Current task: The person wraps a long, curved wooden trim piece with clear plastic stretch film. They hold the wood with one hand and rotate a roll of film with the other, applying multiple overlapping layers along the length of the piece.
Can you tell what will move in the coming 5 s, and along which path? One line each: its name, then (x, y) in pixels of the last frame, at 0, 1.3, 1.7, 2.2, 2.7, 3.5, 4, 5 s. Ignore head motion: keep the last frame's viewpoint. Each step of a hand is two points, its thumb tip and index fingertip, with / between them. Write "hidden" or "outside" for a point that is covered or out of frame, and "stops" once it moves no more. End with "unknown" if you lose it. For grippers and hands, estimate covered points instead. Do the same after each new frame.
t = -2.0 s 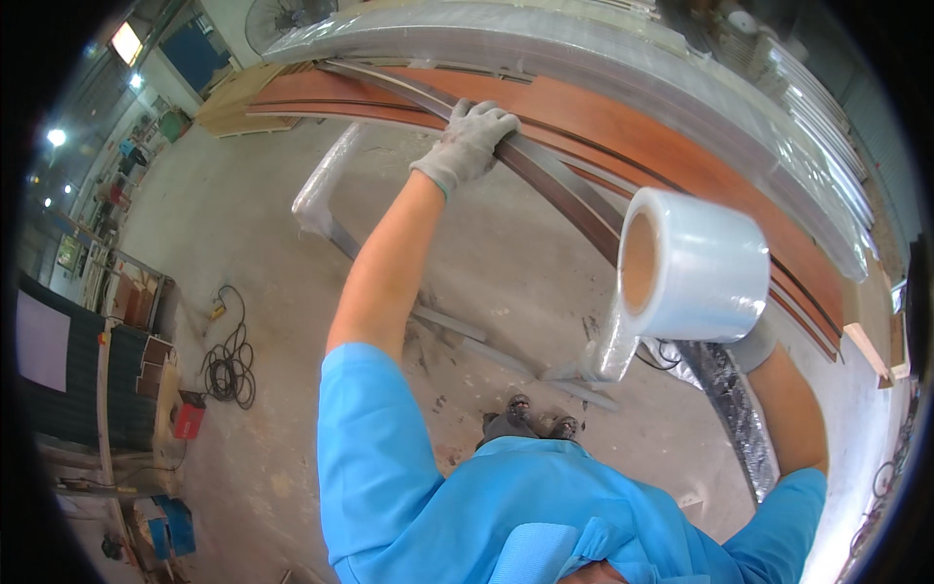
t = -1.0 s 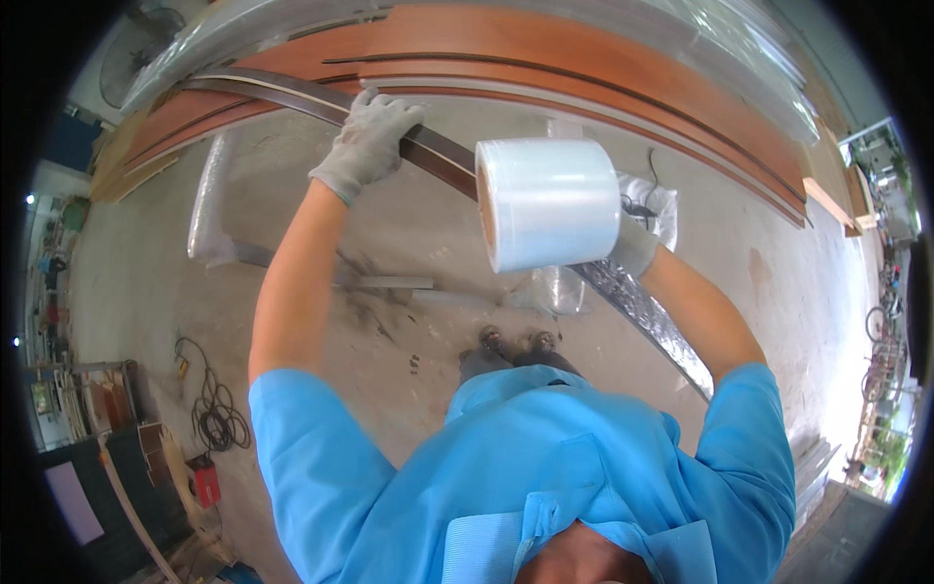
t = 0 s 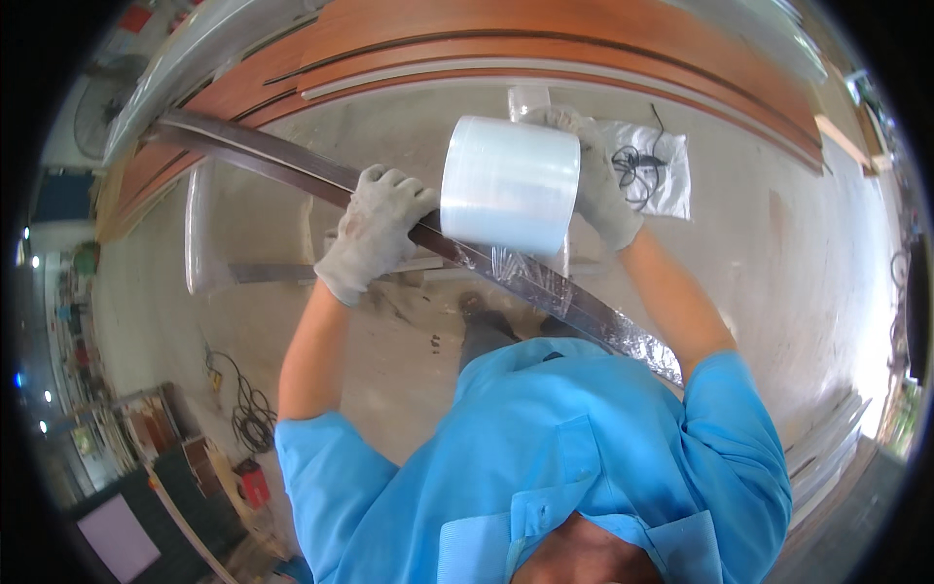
roll of clear stretch film: (509, 185) (467, 194) (454, 239) (431, 319) (499, 175) (438, 310) (422, 244) (454, 201)
left hand: (413, 221)/(435, 198) (457, 258)/(451, 229) (458, 275)/(436, 248) (388, 258)/(440, 269) (416, 244)/(420, 230) (408, 252)/(444, 261) (400, 257)/(411, 229) (414, 243)/(428, 221)
right hand: (543, 126)/(519, 135) (447, 158)/(436, 155) (475, 181)/(450, 163) (452, 348)/(419, 343) (540, 86)/(501, 93) (472, 345)/(426, 315) (448, 193)/(445, 166) (485, 179)/(458, 134)

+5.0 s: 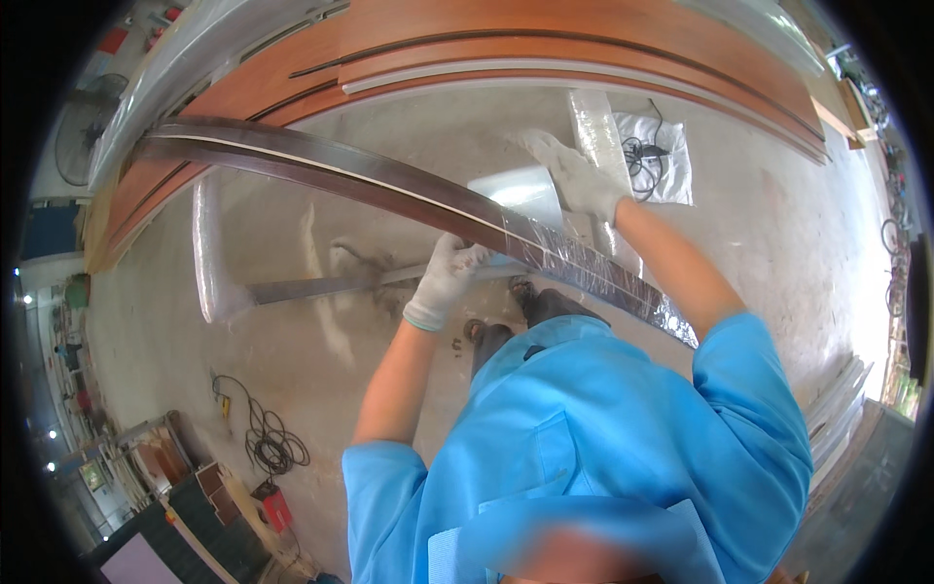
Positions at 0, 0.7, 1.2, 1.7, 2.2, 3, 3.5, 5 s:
roll of clear stretch film: (515, 204) (489, 279) (491, 153) (460, 304) (506, 136) (440, 298) (506, 143) (434, 279)
long dark brown wooden trim bundle: (489, 223) (489, 223) (489, 223) (489, 223) (489, 223) (489, 223) (434, 190) (435, 204)
left hand: (483, 249)/(488, 225) (395, 245)/(430, 241) (470, 214)/(461, 191) (419, 252)/(443, 251) (429, 236)/(421, 211) (383, 236)/(397, 239) (271, 184)/(328, 131) (431, 295)/(427, 283)
right hand: (539, 181)/(511, 134) (518, 236)/(513, 196) (499, 136)/(491, 132) (518, 315)/(464, 308) (520, 93)/(503, 78) (471, 317)/(410, 314) (520, 127)/(487, 134) (486, 212)/(480, 193)

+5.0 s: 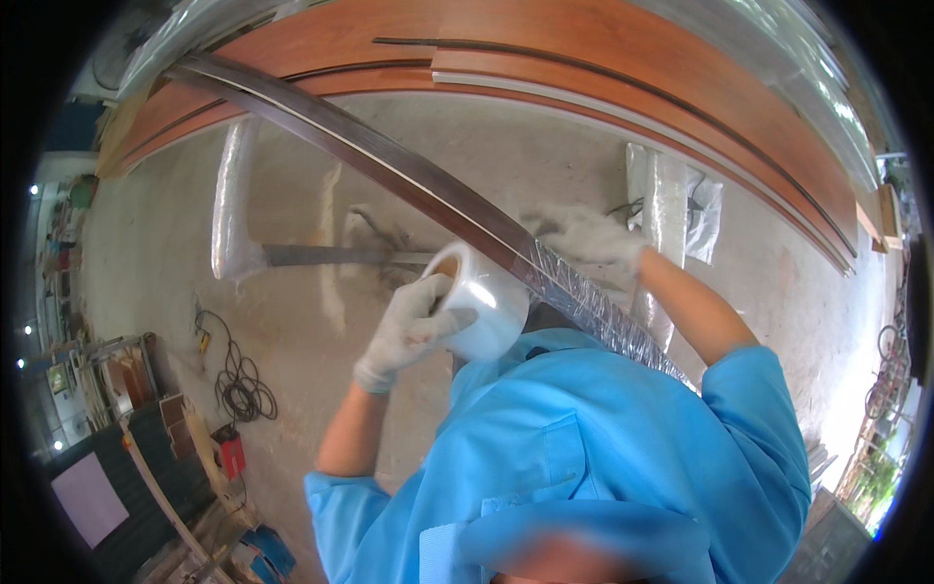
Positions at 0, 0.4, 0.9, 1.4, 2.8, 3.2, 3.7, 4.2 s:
roll of clear stretch film: (476, 302) (483, 320) (542, 171) (456, 303) (631, 239) (593, 194) (536, 188) (512, 312)
long dark brown wooden trim bundle: (518, 251) (518, 251) (518, 251) (518, 251) (492, 231) (517, 218) (509, 264) (509, 264)
left hand: (471, 321)/(465, 302) (429, 236)/(466, 244) (488, 240)/(481, 205) (442, 264)/(459, 266) (364, 146)/(408, 144) (378, 151)/(399, 158) (492, 267)/(485, 230) (505, 294)/(512, 275)
right hand: (538, 243)/(533, 220) (537, 332)/(515, 334) (547, 169)/(526, 170) (547, 267)/(501, 227) (634, 215)/(617, 208) (599, 175)/(579, 173) (541, 189)/(526, 198) (569, 223)/(552, 190)

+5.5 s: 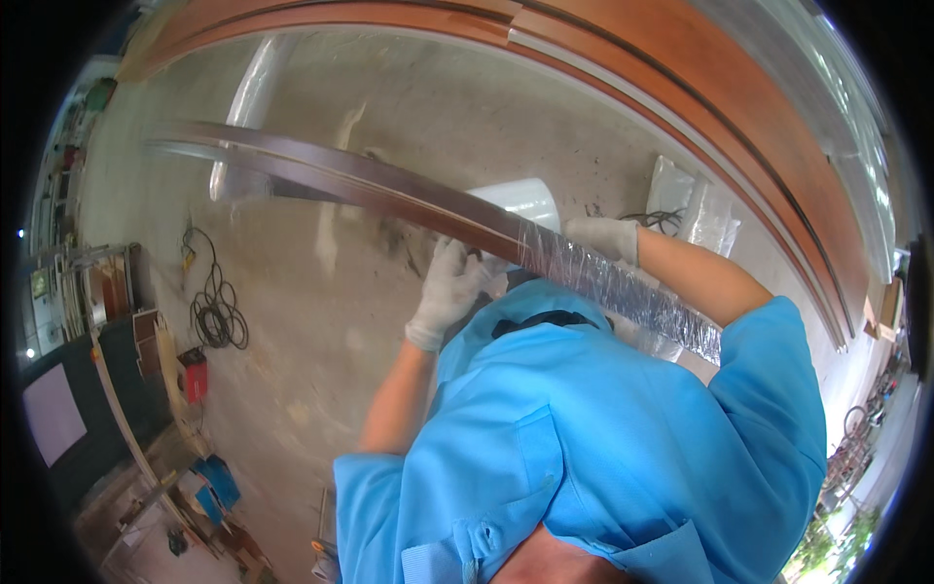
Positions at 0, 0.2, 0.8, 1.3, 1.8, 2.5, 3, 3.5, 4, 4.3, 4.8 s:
roll of clear stretch film: (514, 213) (479, 313) (517, 188) (485, 201) (442, 296) (444, 252) (420, 270) (467, 157) (386, 290) (409, 198) (439, 169)
left hand: (504, 262)/(495, 232) (457, 264)/(455, 256) (425, 247)/(424, 227) (473, 246)/(467, 211) (371, 244)/(417, 246) (428, 249)/(439, 217) (357, 242)/(383, 231) (439, 220)/(419, 178) (360, 244)/(397, 244) (322, 231)/(352, 219) (418, 216)/(398, 171)
right hand: (535, 238)/(519, 231) (565, 233)/(526, 187) (546, 161)/(537, 125) (533, 216)/(517, 200) (471, 270)/(449, 248) (524, 203)/(516, 178) (439, 230)/(414, 191) (474, 169)/(459, 180) (433, 300)/(380, 280) (430, 151)/(417, 140) (456, 175)/(444, 179)

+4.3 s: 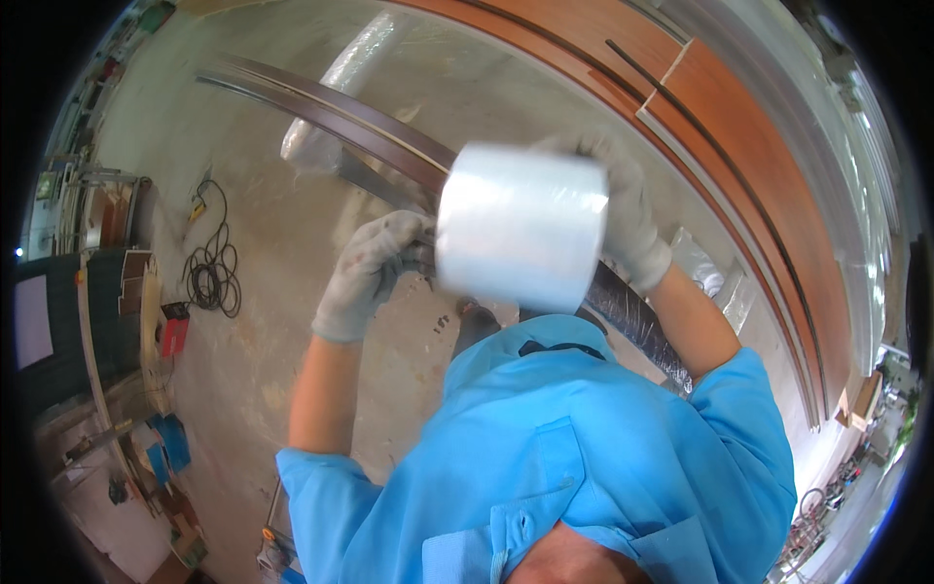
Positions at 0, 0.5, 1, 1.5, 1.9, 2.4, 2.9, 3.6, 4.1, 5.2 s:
roll of clear stretch film: (521, 228) (517, 200) (450, 288) (532, 160) (492, 210) (412, 262) (505, 156) (377, 241) (482, 147) (472, 114)
long dark brown wooden trim bundle: (601, 292) (601, 292) (601, 292) (601, 292) (601, 292) (601, 292) (601, 292) (601, 292) (601, 292) (399, 144)
left hand: (423, 231)/(448, 228) (488, 239)/(480, 190) (410, 217)/(446, 226) (449, 199)/(447, 151) (473, 259)/(466, 211) (389, 212)/(420, 212) (459, 211)/(459, 176) (356, 184)/(377, 199) (439, 198)/(434, 157) (326, 111)/(365, 121)
right hand: (555, 192)/(543, 176) (530, 210)/(513, 209) (473, 294)/(435, 282) (532, 165)/(516, 170) (503, 229)/(495, 229) (425, 267)/(398, 245) (510, 198)/(500, 177) (411, 215)/(386, 196) (496, 148)/(479, 160) (491, 89)/(474, 87)

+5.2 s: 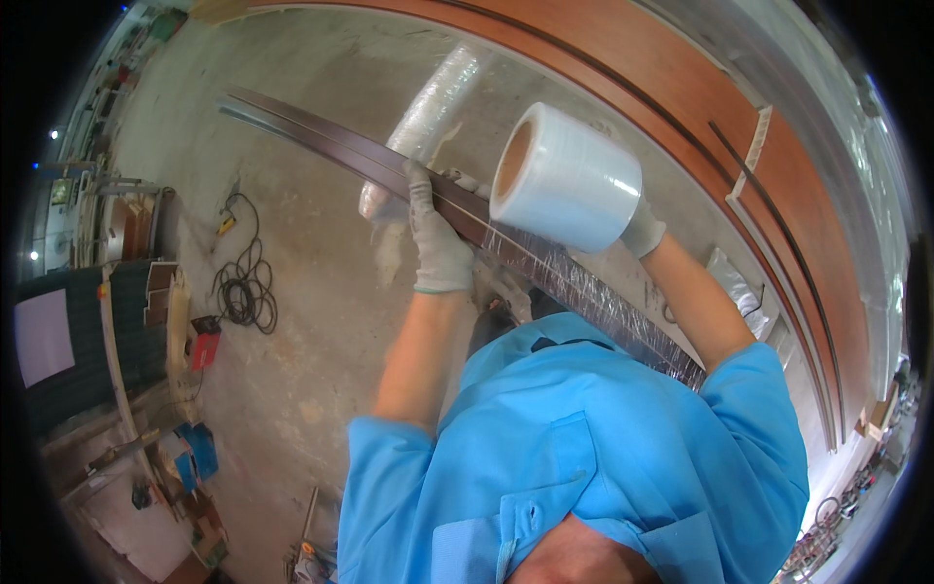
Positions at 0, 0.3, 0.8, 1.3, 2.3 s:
roll of clear stretch film: (566, 178) (531, 204) (464, 317) (505, 202) (417, 301)
left hand: (410, 167)/(450, 176) (487, 228)/(485, 211) (447, 295)/(451, 296) (431, 254)/(443, 239) (366, 246)/(377, 221)
right hand: (587, 154)/(567, 147) (539, 206)/(516, 213) (543, 263)/(513, 222) (522, 197)/(515, 157) (436, 301)/(388, 281)

